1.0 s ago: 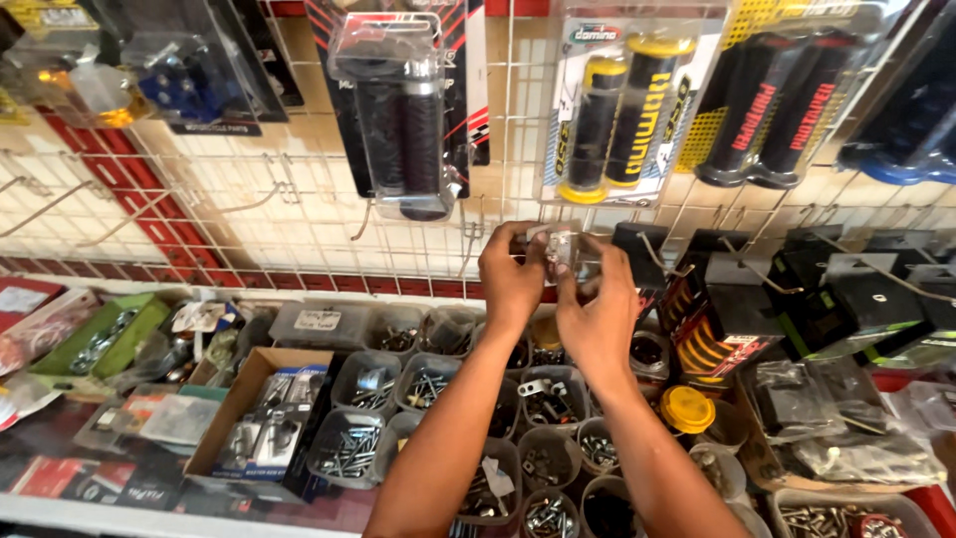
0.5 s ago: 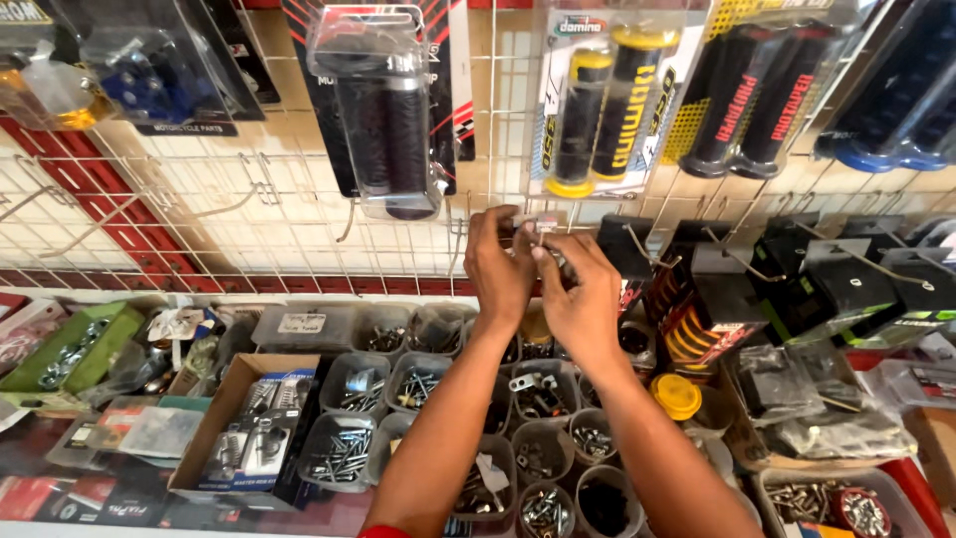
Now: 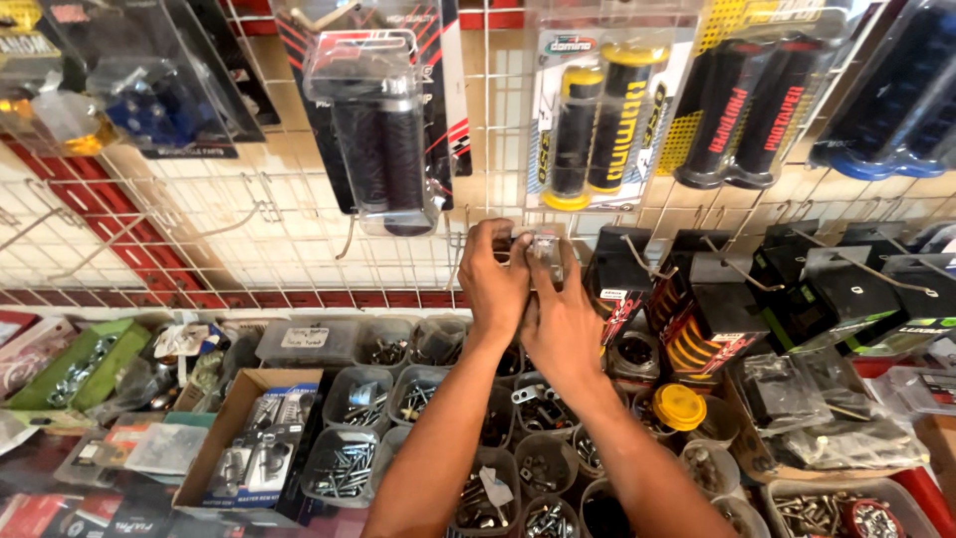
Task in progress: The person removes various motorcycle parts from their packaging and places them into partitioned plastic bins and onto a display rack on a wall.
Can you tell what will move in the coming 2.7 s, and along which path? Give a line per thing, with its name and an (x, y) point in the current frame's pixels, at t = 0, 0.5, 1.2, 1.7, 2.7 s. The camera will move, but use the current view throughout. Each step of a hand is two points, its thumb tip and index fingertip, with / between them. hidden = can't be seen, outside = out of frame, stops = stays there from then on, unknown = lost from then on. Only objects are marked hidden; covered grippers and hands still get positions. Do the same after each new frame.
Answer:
left hand: (526, 236)/(508, 228) (523, 240)/(508, 225) (526, 314)/(515, 281) (538, 425)/(523, 380) outside
right hand: (537, 302)/(533, 249) (535, 312)/(539, 251) (551, 339)/(547, 282) (566, 425)/(554, 372) outside

